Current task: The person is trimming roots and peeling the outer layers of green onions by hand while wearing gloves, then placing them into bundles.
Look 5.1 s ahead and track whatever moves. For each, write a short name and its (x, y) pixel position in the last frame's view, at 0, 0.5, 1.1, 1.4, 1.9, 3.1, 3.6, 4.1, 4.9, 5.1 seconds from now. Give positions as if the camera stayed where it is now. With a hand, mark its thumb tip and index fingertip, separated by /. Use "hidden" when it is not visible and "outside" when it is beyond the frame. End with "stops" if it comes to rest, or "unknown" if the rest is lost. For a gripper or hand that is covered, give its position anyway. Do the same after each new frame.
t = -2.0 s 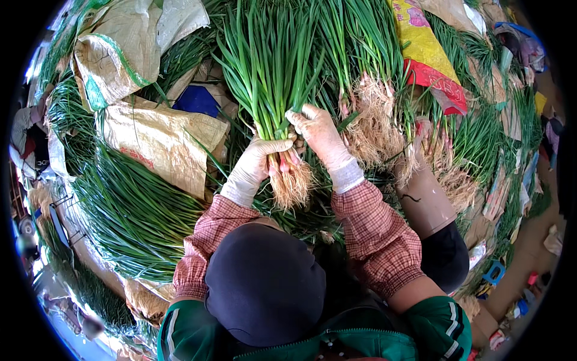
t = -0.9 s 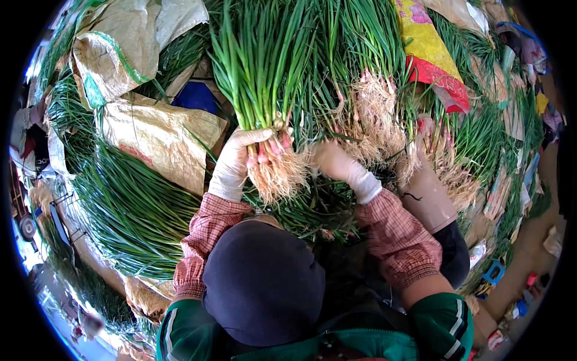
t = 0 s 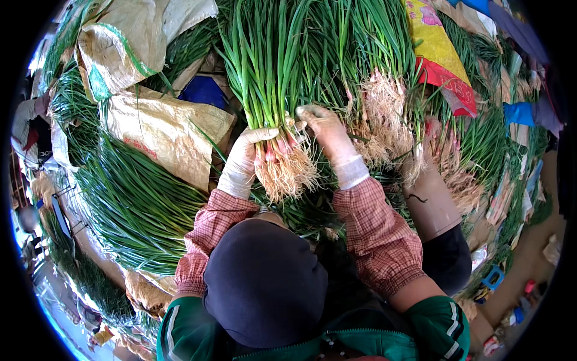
bunch of green onions: (268, 95) (227, 83) (275, 91) (267, 94) (260, 93) (263, 92) (267, 92) (282, 97) (285, 99) (281, 101)
left hand: (274, 128)/(288, 121) (248, 116)/(255, 103) (287, 126)/(294, 120) (273, 131)/(287, 120) (259, 129)/(286, 106) (264, 121)/(282, 117) (271, 123)/(291, 110) (294, 131)/(305, 130) (300, 137)/(309, 134) (293, 135)/(307, 137)
right hand: (303, 111)/(302, 112) (341, 83)/(349, 87) (309, 106)/(301, 108) (314, 113)/(308, 110) (369, 107)/(370, 107) (358, 98)/(358, 88) (357, 116)/(357, 110) (317, 111)/(308, 111) (327, 116)/(318, 118) (330, 121)/(323, 121)

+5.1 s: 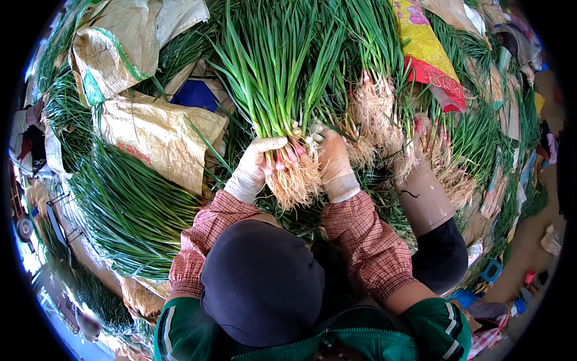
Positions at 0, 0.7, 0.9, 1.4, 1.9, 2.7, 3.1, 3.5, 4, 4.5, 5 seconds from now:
bunch of green onions: (271, 103) (274, 104) (281, 106) (270, 106) (255, 103) (237, 99) (240, 99) (249, 101) (251, 102) (268, 104) (236, 105)
left hand: (284, 136)/(298, 137) (289, 141)/(297, 137) (298, 149)/(305, 145) (275, 136)/(288, 148) (258, 132)/(276, 132) (239, 126)/(252, 130) (241, 124)/(259, 119) (254, 127)/(273, 131) (254, 129)/(272, 127) (278, 142)/(288, 140) (242, 141)/(262, 120)
right hand: (320, 122)/(314, 121) (312, 119)/(321, 115) (311, 113)/(315, 111) (317, 115)/(311, 115) (343, 184)/(338, 172) (360, 101)/(356, 97) (343, 122)/(338, 115) (347, 115)/(343, 116) (303, 137)/(312, 136) (293, 115)/(297, 113) (313, 156)/(309, 160)

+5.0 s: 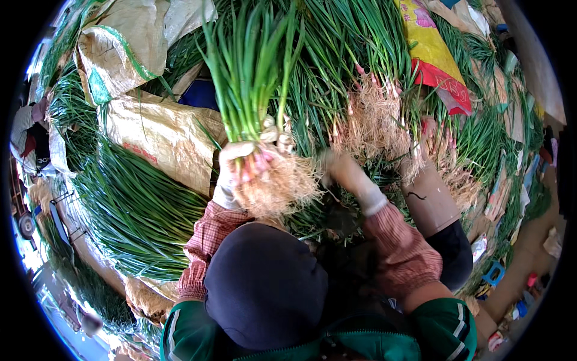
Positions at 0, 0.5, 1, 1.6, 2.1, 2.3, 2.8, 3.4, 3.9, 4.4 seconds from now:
bunch of green onions: (246, 106) (266, 103) (259, 107) (252, 106) (258, 107) (251, 108) (258, 107) (260, 106) (246, 107) (245, 112)
left hand: (253, 143)/(273, 122) (270, 129)/(291, 120) (256, 137)/(276, 130) (246, 135)/(266, 122) (259, 135)/(275, 136) (245, 134)/(263, 127) (250, 136)/(268, 138) (259, 134)/(282, 124) (233, 132)/(262, 115) (235, 135)/(258, 122)
right hand: (322, 158)/(318, 162) (337, 122)/(341, 119) (299, 115)/(289, 114) (314, 126)/(318, 131) (304, 118)/(299, 118) (308, 112)/(306, 101) (335, 97)/(333, 95) (298, 157)/(298, 157) (318, 158)/(316, 156) (295, 130)/(301, 127)

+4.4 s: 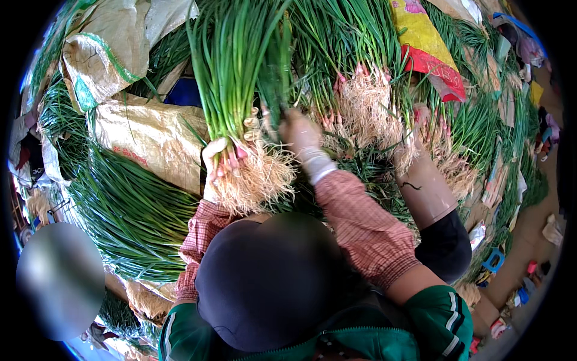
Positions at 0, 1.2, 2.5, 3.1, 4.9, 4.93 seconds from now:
bunch of green onions: (230, 108) (252, 104) (254, 104) (252, 109) stops
left hand: (221, 132)/(244, 117) (256, 131)/(272, 123) (252, 133)/(270, 139) (242, 139)/(264, 122) (244, 136)/(265, 133) (250, 137)/(267, 139)
right hand: (283, 123)/(290, 119) (292, 106)/(284, 109) (296, 139)/(293, 140) (325, 104)/(321, 106) (308, 101)/(306, 103) (298, 107)/(297, 109)

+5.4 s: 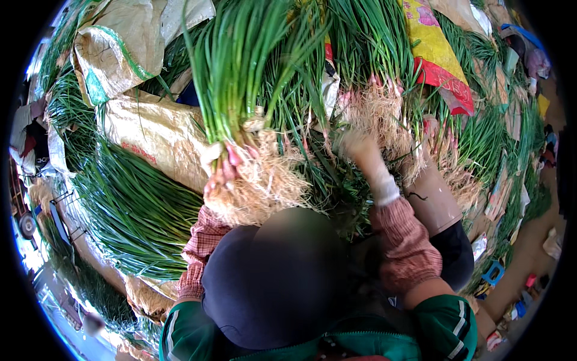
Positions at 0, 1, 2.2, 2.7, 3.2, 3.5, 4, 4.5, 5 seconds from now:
bunch of green onions: (234, 110) (270, 107) (265, 109) (267, 110) (260, 109) (256, 109) (255, 107) (266, 111) (233, 98)
single green onion: hidden hidden hidden hidden hidden hidden hidden (342, 89) (521, 134)
left hand: (222, 148)/(242, 153) (266, 133)/(283, 141) (253, 138)/(282, 117) (255, 134)/(279, 136) (248, 143)/(283, 132) (242, 149)/(279, 136) (240, 149)/(280, 136) (257, 138)/(281, 135) (254, 138)/(283, 128)
right hand: (335, 152)/(332, 150) (312, 145)/(314, 144) (355, 126)/(358, 119) (314, 140)/(312, 141) (303, 129)/(297, 127) (308, 107)/(291, 118) (311, 116)/(303, 120) (342, 124)/(339, 123) (516, 164)/(519, 151)

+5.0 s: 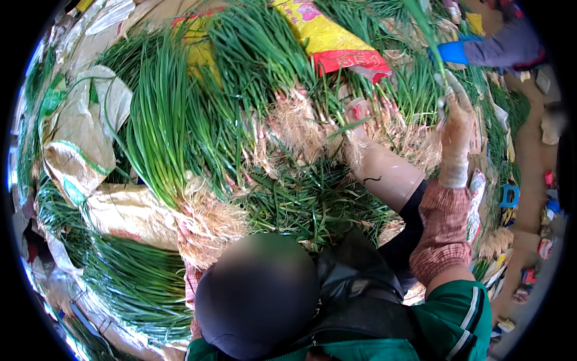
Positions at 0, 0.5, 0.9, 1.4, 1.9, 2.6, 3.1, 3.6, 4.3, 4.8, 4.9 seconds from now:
bunch of green onions: (170, 167) (196, 165) (202, 165) (193, 169) (197, 167) (196, 168) (165, 172) (188, 163) (188, 169) (170, 173) (167, 175)
left hand: (196, 191)/(218, 174) (195, 189)/(210, 183) (208, 186)/(223, 183) (193, 190)/(213, 176) (194, 193)/(219, 171) (194, 198)/(214, 183) (165, 198)/(187, 169) (185, 192)/(205, 167) (186, 194)/(203, 172) (169, 204)/(193, 176) (171, 201)/(195, 174)
right hand: (447, 89)/(446, 75) (268, 132)/(270, 133) (250, 168)/(251, 171) (264, 171)/(261, 174) (258, 172)/(262, 174) (262, 135)/(254, 133) (277, 188)/(273, 188) (273, 136)/(266, 131) (248, 190)/(245, 193) (221, 179)/(209, 169) (244, 160)/(238, 153)

